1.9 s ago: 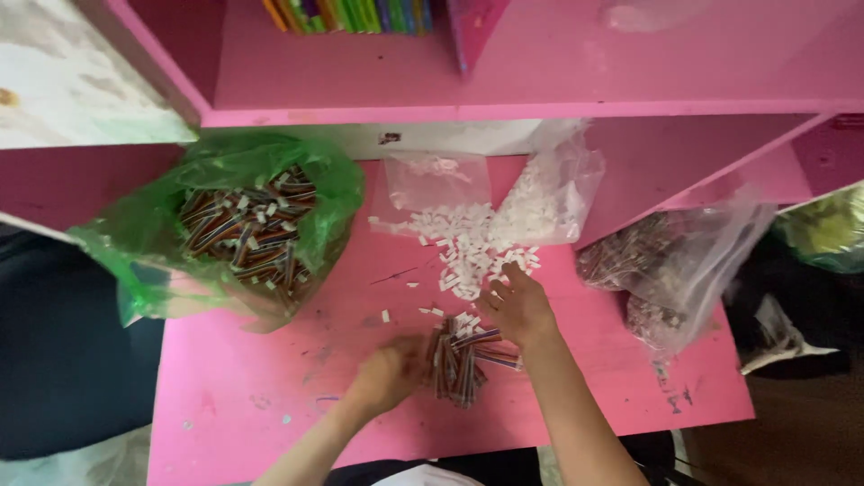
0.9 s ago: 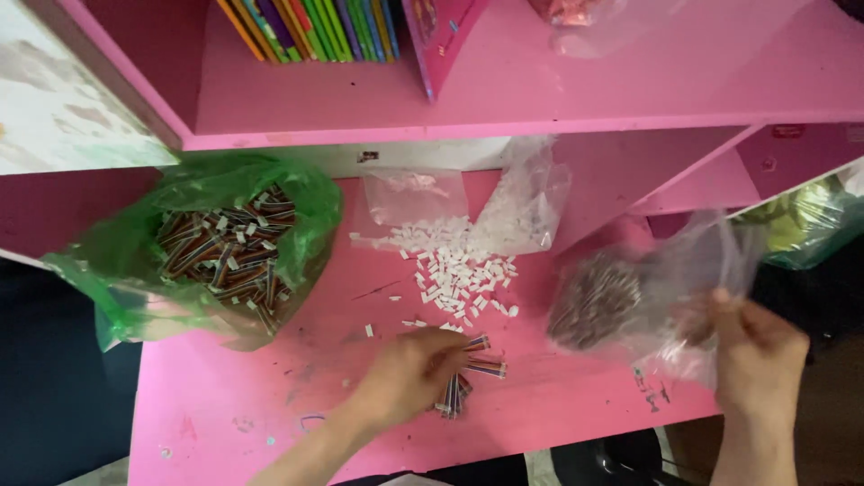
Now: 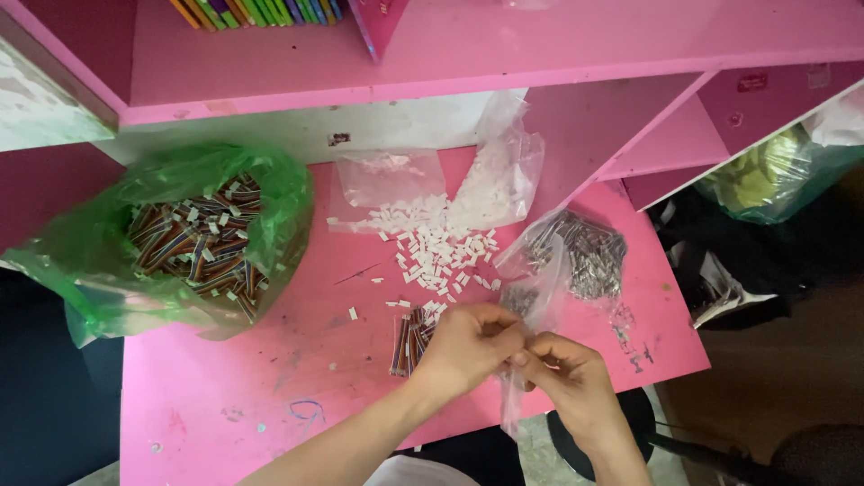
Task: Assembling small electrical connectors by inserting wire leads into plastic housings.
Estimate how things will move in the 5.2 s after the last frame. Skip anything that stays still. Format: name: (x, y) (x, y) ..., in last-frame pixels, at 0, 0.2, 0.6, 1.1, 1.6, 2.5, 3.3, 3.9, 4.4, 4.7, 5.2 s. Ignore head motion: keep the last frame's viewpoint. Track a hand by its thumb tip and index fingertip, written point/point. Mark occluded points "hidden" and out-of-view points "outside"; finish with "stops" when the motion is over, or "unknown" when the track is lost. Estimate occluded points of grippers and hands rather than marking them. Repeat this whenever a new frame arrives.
clear zip bag: (524, 331) (525, 333) (546, 332) (597, 386) (510, 368) (453, 380) (424, 396) (442, 370) (485, 353) (475, 350) (517, 339)
large bundle of coloured wire leads: (520, 302) (521, 305) (527, 330) (524, 314) (570, 349) (521, 379) (469, 384) (438, 378) (438, 367) (433, 367) (436, 360)
left hand: (518, 335)/(520, 339) (517, 355)/(507, 344) (465, 306)/(453, 301) (623, 372)/(638, 355) (434, 405)/(419, 385) (457, 357)/(462, 353) (422, 389)/(430, 365) (403, 398)/(415, 371) (390, 390)/(397, 353) (389, 389)/(396, 353) (393, 364)/(388, 354)
right hand: (521, 359)/(519, 365) (534, 350)/(530, 365) (651, 349)/(646, 371) (653, 382)/(616, 370) (592, 424)/(559, 406) (591, 320)/(509, 273) (503, 341)/(491, 332) (534, 311)/(523, 312) (578, 301)/(570, 308) (536, 291)/(530, 302) (592, 298)/(571, 302)

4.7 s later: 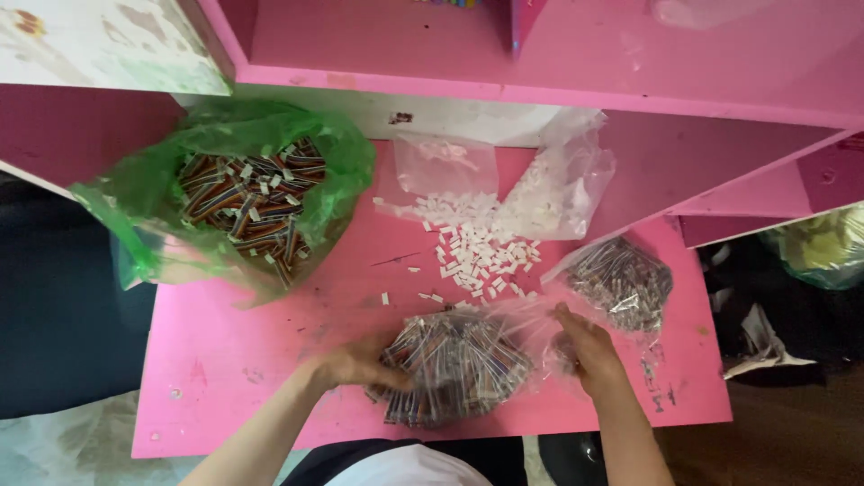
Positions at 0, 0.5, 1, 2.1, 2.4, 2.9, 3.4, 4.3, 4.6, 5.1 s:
clear zip bag: (493, 358) (535, 354) (561, 347) (476, 232) (434, 161) (465, 160) (456, 180) (383, 227) (383, 227) (435, 261)
left hand: (409, 382)/(417, 346) (413, 356)/(408, 345) (417, 369)/(395, 323) (443, 220)/(451, 216) (416, 165)/(417, 177) (434, 139)/(449, 171) (409, 172)/(410, 175) (353, 285)/(397, 307) (291, 281)/(278, 284) (308, 212)/(315, 233)
right hand: (567, 312)/(556, 320) (621, 330)/(598, 329) (623, 336)/(605, 327) unknown

